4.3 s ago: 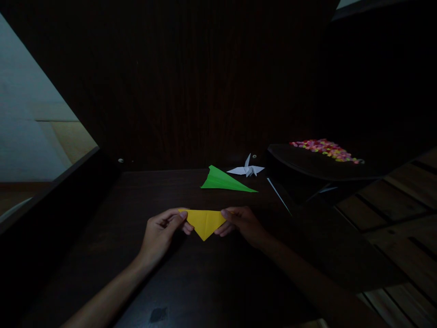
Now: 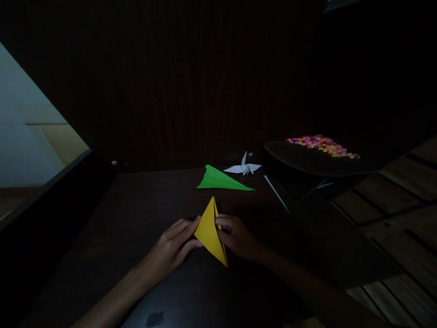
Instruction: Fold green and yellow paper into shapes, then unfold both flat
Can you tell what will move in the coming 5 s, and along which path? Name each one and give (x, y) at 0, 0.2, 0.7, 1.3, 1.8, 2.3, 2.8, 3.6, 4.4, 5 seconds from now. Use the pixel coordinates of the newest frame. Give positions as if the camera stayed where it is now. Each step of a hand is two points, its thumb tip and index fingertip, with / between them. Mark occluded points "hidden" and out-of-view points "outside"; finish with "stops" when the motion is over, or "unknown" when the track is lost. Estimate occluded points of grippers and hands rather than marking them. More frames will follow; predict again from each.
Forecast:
yellow folded paper: (212, 232) (212, 233) (212, 244) (199, 220) (198, 220) (198, 222) (198, 225) (207, 254) (202, 223) (202, 236)
left hand: (200, 243)/(205, 216) (200, 244)/(205, 217) (204, 256)/(216, 228) (200, 236)/(193, 213) (200, 236)/(192, 215) (202, 235)/(192, 204) (204, 237)/(199, 216) (210, 261)/(210, 231) (197, 224)/(194, 230) (198, 226)/(195, 233)
right hand: (212, 231)/(214, 239) (213, 233)/(215, 240) (210, 237)/(214, 248) (214, 223)/(206, 211) (210, 223)/(208, 214) (209, 224)/(209, 214) (209, 228)/(209, 214) (207, 234)/(215, 241) (212, 221)/(216, 226) (210, 246)/(207, 247)

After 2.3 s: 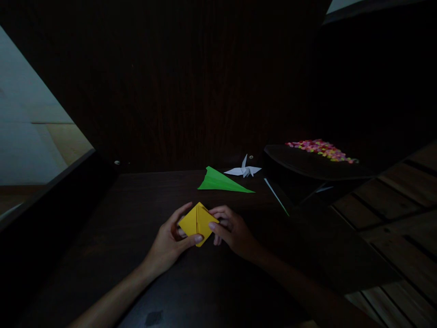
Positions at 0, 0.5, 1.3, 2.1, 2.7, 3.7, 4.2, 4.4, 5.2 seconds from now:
yellow folded paper: (198, 223) (198, 226) (206, 254) (202, 224) (202, 236) (201, 235) (200, 234) (198, 234) (201, 240)
left hand: (202, 236)/(193, 205) (204, 237)/(199, 217) (209, 261)/(210, 232) (198, 224)/(194, 231) (199, 226)/(195, 233) (207, 248)/(208, 247) (206, 246)/(205, 245) (204, 245)/(204, 244) (201, 229)/(206, 235)
right hand: (209, 225)/(209, 216) (209, 229)/(209, 216) (207, 235)/(214, 242) (212, 222)/(216, 227) (209, 247)/(207, 248) (205, 247)/(203, 248) (204, 243)/(207, 248) (208, 228)/(213, 245) (207, 229)/(215, 243)

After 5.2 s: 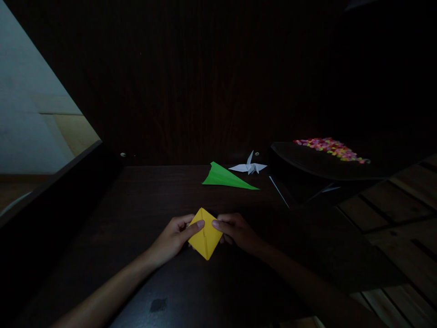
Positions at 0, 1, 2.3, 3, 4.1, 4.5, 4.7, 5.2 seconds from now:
yellow folded paper: (205, 233) (205, 239) (208, 238) (210, 208) (210, 200) (211, 200) (208, 203) (203, 209)
left hand: (206, 223)/(210, 228) (206, 225)/(205, 238) (199, 216)/(196, 221) (180, 207)/(180, 207) (174, 204)/(174, 204) (179, 205)/(179, 205) (183, 210)/(185, 206) (195, 223)/(201, 217)
right hand: (212, 223)/(219, 237) (212, 225)/(219, 235) (223, 213)/(227, 221) (240, 195)/(239, 200) (247, 189)/(245, 194) (245, 190)/(243, 194) (236, 200)/(233, 201) (227, 214)/(220, 213)

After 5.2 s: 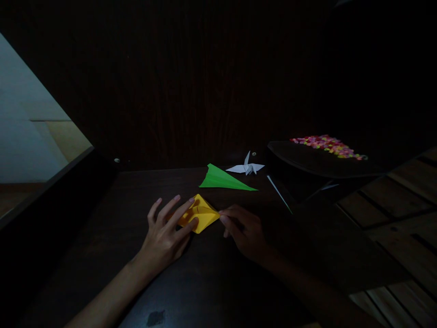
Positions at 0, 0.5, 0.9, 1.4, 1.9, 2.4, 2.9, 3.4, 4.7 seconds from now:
yellow folded paper: (199, 214) (199, 212) (200, 210) (203, 212) (208, 216) (210, 223) (210, 224) (207, 237) (206, 251)
left hand: (192, 229)/(198, 223) (189, 226)/(195, 220) (182, 222)/(192, 218) (183, 222)/(191, 218) (200, 235)/(203, 240) (207, 247)/(206, 253) (206, 242)/(201, 225) (209, 244)/(199, 254) (208, 242)/(202, 254)
right hand: (224, 218)/(218, 218) (228, 212)/(225, 212) (235, 204)/(232, 205) (236, 202)/(234, 204) (225, 205)/(225, 204) (212, 223)/(211, 226) (213, 219)/(212, 225) (210, 225)/(215, 235) (208, 236)/(214, 248)

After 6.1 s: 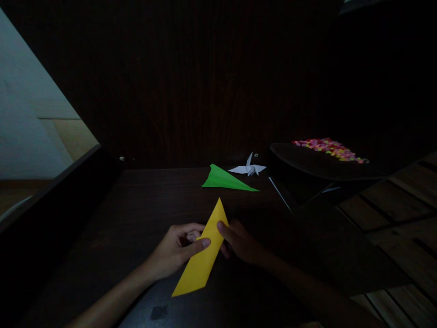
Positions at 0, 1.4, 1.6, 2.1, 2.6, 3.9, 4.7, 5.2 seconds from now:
yellow folded paper: (203, 251) (210, 241) (210, 244) (207, 235) (203, 230) (184, 221) (187, 228) (179, 221)
left hand: (212, 241)/(212, 237) (211, 240)/(212, 238) (212, 241)/(214, 237) (208, 232)/(208, 233) (204, 227)/(202, 227) (191, 213)/(191, 224) (202, 223)/(198, 223) (190, 210)/(191, 213)
right hand: (219, 221)/(226, 254) (211, 242)/(232, 252) (211, 239)/(233, 249) (209, 240)/(229, 250) (207, 239)/(229, 247) (207, 239)/(214, 248) (206, 239)/(216, 249) (206, 247)/(215, 253)

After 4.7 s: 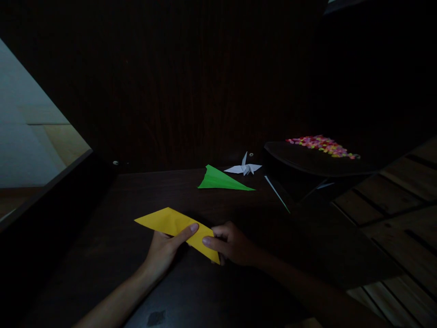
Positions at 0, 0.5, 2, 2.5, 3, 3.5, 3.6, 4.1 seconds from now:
yellow folded paper: (183, 231) (175, 224) (186, 227) (194, 220) (200, 212) (201, 208) stops
left hand: (198, 225)/(194, 226) (185, 213)/(186, 215) (187, 213)/(194, 212) (179, 210)/(186, 225) (176, 208)/(182, 223) (170, 204)/(180, 224) (171, 204)/(185, 221) (174, 211)/(180, 199)
right hand: (202, 241)/(213, 251) (202, 249)/(212, 255) (204, 237)/(207, 249) (216, 223)/(223, 233) (222, 211)/(230, 223) (225, 206)/(225, 213) (226, 203)/(223, 203) (228, 201)/(223, 203)

